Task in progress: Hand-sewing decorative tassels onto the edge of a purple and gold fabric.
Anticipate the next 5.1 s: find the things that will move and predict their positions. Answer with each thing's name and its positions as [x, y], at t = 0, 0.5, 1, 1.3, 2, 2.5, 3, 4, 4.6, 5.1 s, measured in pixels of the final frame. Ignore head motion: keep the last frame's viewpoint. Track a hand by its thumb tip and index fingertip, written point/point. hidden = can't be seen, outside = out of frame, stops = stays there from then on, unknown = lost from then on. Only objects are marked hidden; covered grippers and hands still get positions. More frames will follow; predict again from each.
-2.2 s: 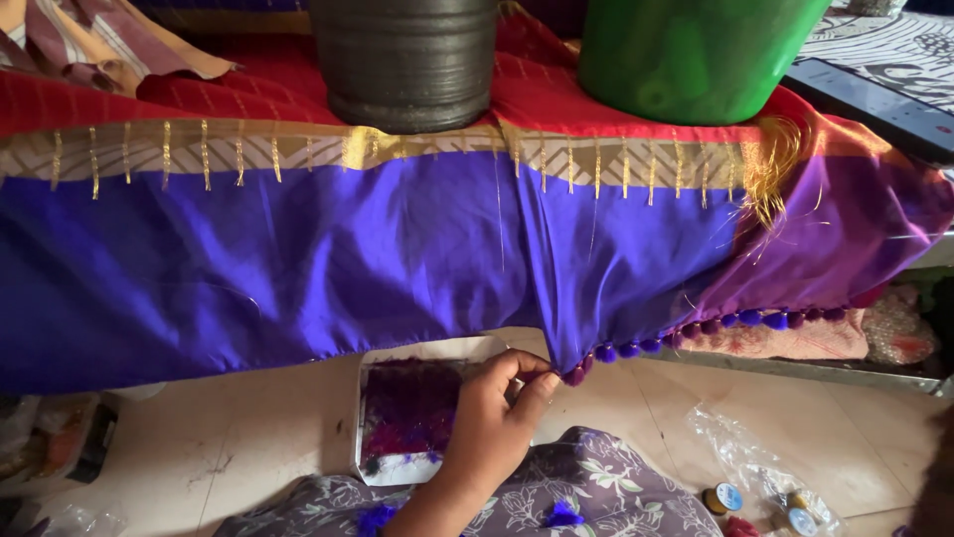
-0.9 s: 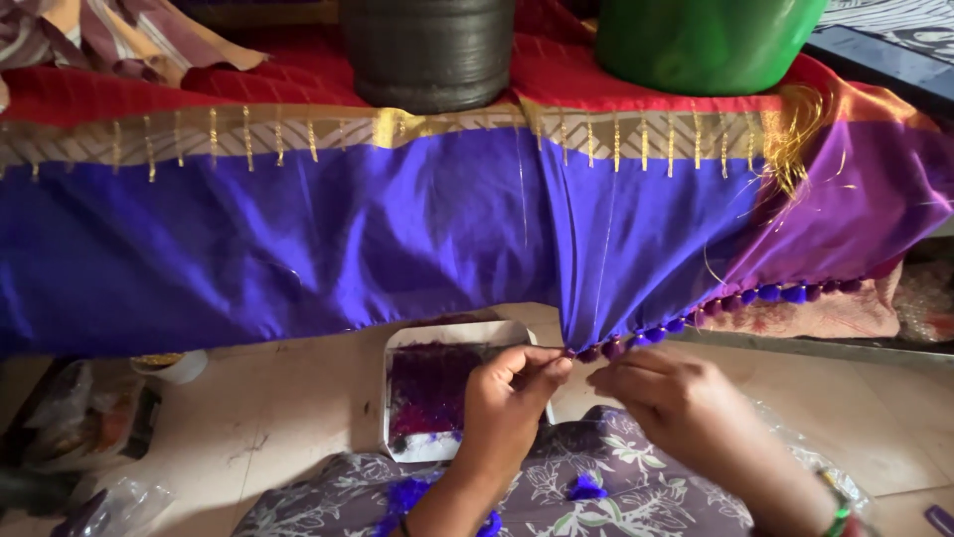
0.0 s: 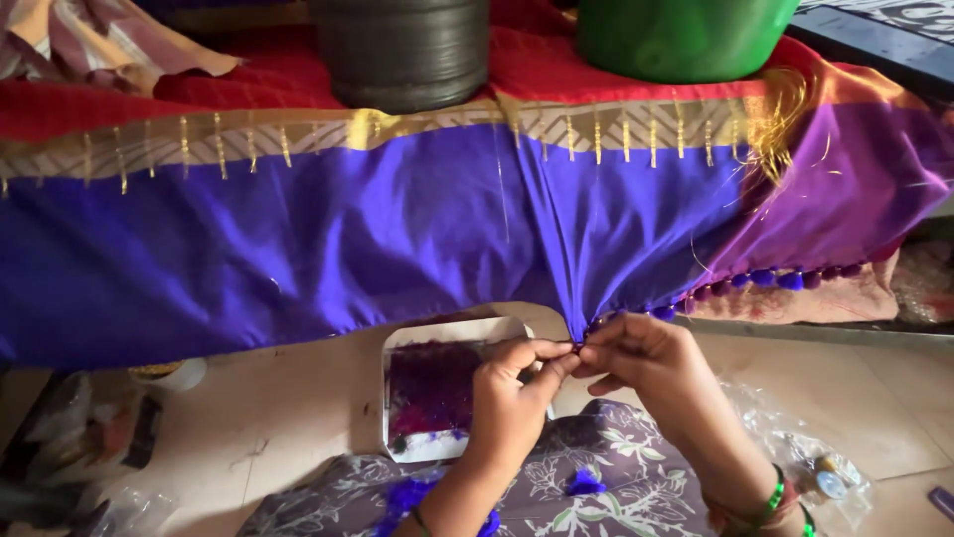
magenta thread bundle with needle: hidden [563, 384] [565, 386] [566, 388] [569, 391] [571, 384] [558, 366] [556, 386] stops
left hand: [572, 359]/[566, 348] [559, 351]/[545, 359] [561, 355]/[552, 354] [578, 363]/[571, 359] [555, 358]/[555, 360] [567, 371]/[566, 370] [585, 391]/[576, 375] [542, 338]/[531, 344] [567, 363]/[566, 356] [551, 356]/[539, 351]
right hand: [594, 352]/[589, 347] [580, 350]/[575, 348] [581, 353]/[578, 348] [589, 355]/[589, 343] [578, 366]/[556, 342] [588, 364]/[584, 353] [579, 370]/[574, 364] [599, 360]/[579, 353] [587, 350]/[582, 341] [572, 365]/[557, 340]

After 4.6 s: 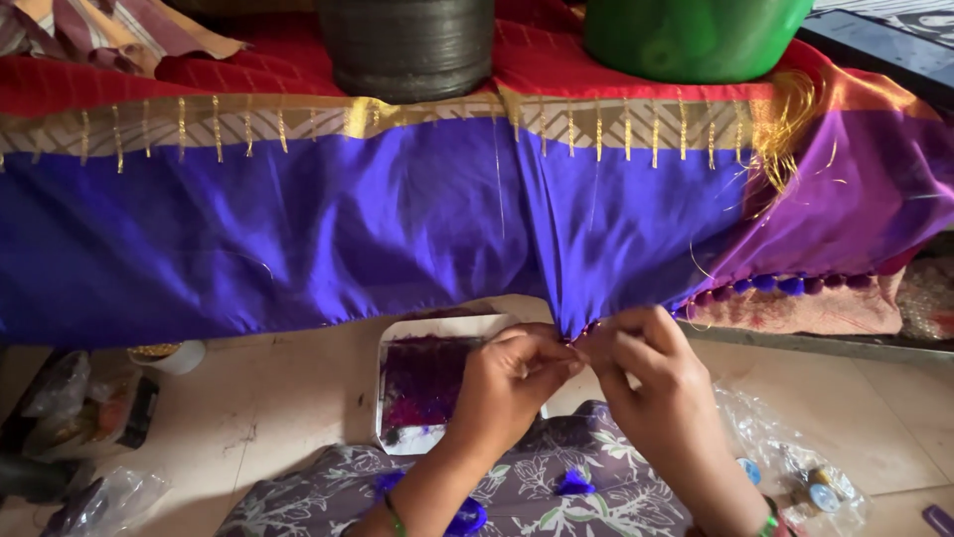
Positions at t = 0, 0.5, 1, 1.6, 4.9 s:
magenta thread bundle with needle: [564, 382] [565, 379] [573, 386] [587, 384] [551, 364]
left hand: [574, 364]/[574, 356] [559, 355]/[547, 349] [587, 364]/[576, 355] [562, 345]/[552, 345] [559, 345]/[566, 347]
right hand: [596, 352]/[591, 342] [579, 365]/[566, 339] [614, 367]/[614, 349] [632, 365]/[635, 363] [855, 496]/[861, 444]

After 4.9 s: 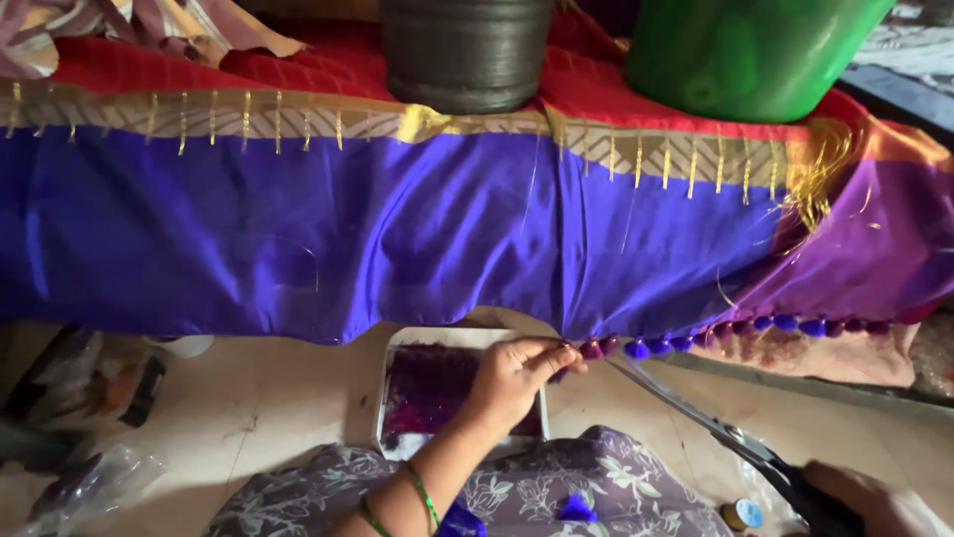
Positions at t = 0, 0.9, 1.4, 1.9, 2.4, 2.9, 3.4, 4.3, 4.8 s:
purple, red and gold saree fabric: [507, 216] [520, 210] [521, 213] [521, 213] [521, 213] [514, 217] [514, 204] [508, 196] [532, 193]
black-handled scissors: [730, 437] [654, 383] [715, 486] hidden hidden hidden hidden hidden hidden
magenta thread bundle with needle: [560, 373] [563, 396] [531, 397] [568, 406] [521, 396] [676, 401] hidden hidden hidden
left hand: [570, 354]/[576, 357] [573, 365]/[587, 374] [532, 367]/[544, 370] [548, 369]/[569, 375] [500, 358]/[520, 360] [554, 326]/[556, 320] [530, 293]/[567, 296] [542, 301]/[550, 329] [574, 302]/[590, 327]
right hand: [853, 532]/[863, 481] [698, 472]/[731, 428] [768, 527]/[776, 493] [594, 516]/[585, 457] [538, 419]/[513, 430] [722, 416]/[735, 384] unknown

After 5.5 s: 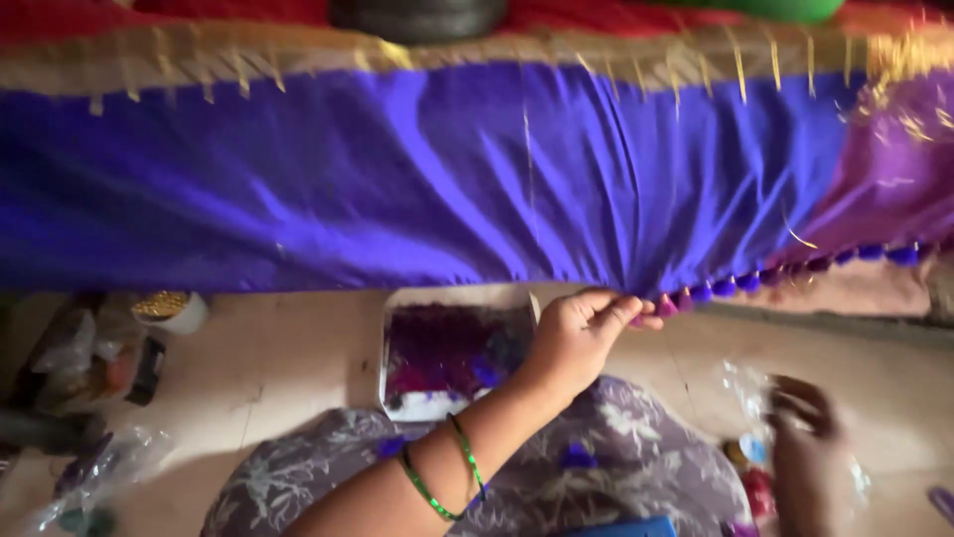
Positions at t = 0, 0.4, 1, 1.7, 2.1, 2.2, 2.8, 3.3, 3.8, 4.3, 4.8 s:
blue plastic comb: [623, 528] [623, 528] [623, 528] [623, 528] outside outside outside [650, 460] [701, 398] [791, 409] [871, 509]
magenta thread bundle with needle: hidden [745, 530] [745, 530] [745, 530] [745, 530] [745, 530] [639, 476] [559, 433] [574, 463] stops
blue thread bundle with needle: [465, 492] [465, 492] [429, 491] [455, 416] [450, 377] [451, 380] [386, 394] [365, 393] [418, 386] [527, 381] [858, 475]
left hand: [637, 302]/[646, 310] [521, 346]/[524, 345] [490, 440]/[488, 432] [455, 381]/[461, 372] [402, 339]/[410, 335] [404, 341]/[414, 336] [350, 355]/[357, 351] [350, 369]/[356, 362] [398, 371]/[399, 364] [484, 373]/[484, 363] [686, 422]/[692, 421]
right hand: [779, 405]/[779, 386] [599, 445]/[592, 433] [524, 499]/[517, 478] [606, 520]/[601, 491] outside/[696, 518] [734, 511]/[723, 491] [687, 483]/[689, 480] [643, 442]/[635, 441] [708, 410]/[701, 372] [781, 444]/[777, 445] [764, 530]/[737, 505]

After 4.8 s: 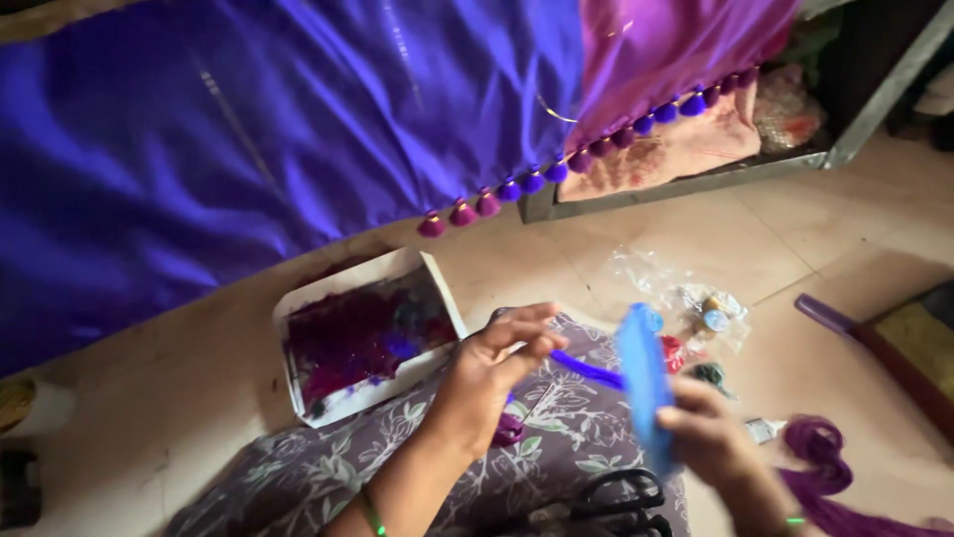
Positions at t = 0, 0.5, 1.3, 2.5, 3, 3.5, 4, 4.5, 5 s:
blue plastic comb: [645, 385] [636, 375] [664, 351] [583, 435] [640, 397] [707, 428] hidden hidden hidden
blue thread bundle with needle: [581, 368] [595, 407] [600, 403] [606, 404] [597, 405] [596, 410] [490, 371] [511, 312] [522, 349]
left hand: [551, 350]/[557, 346] [575, 436]/[575, 441] [564, 441]/[564, 447] [565, 439]/[565, 442] [561, 439]/[562, 443] [553, 421]/[555, 422] [503, 381]/[496, 381] [492, 360]/[489, 371] [414, 234]/[454, 251]
right hand: [664, 414]/[641, 400] [671, 408]/[678, 405] [692, 397]/[690, 394] [676, 433]/[674, 418] [692, 430]/[691, 413] [721, 430]/[722, 430] [593, 414]/[573, 376] [567, 246]/[555, 246] [499, 303]/[492, 290]

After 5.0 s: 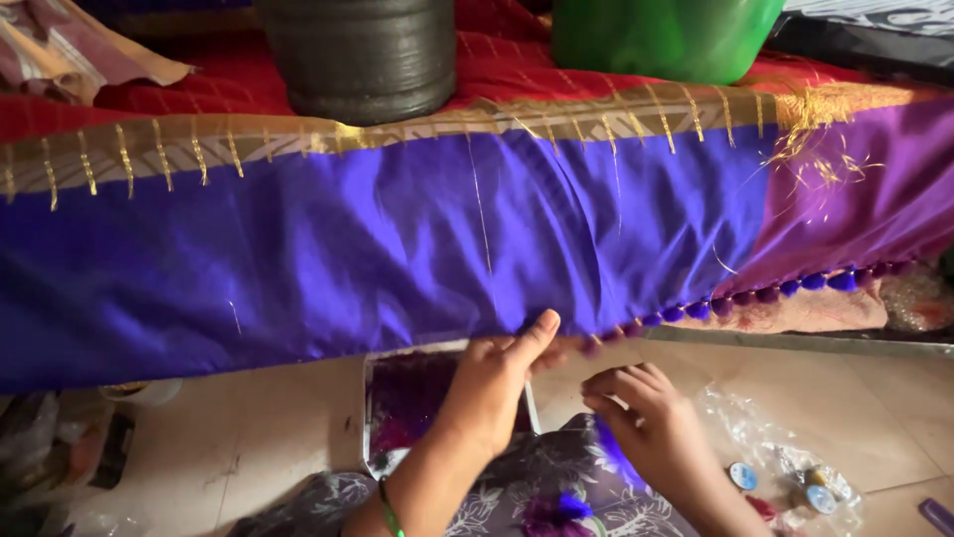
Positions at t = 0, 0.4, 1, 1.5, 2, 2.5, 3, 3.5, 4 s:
blue thread bundle with needle: [619, 452] [556, 419] [554, 411] [542, 421] [551, 403] [557, 391] [595, 331] [626, 394] [555, 373]
left hand: [551, 324]/[579, 345] [550, 342]/[566, 347] [567, 364]/[574, 366] [561, 348]/[572, 378] [570, 354]/[583, 365] [566, 339]/[587, 343] [555, 336]/[581, 346] [560, 365]/[567, 371] [552, 368]/[569, 377]
right hand: [602, 400]/[598, 386] [594, 374]/[591, 386] [592, 382]/[584, 387] [597, 372]/[580, 372] [602, 344]/[608, 335] [627, 327]/[637, 326] [733, 262]/[733, 270] [816, 385]/[791, 389] [609, 392]/[572, 391]

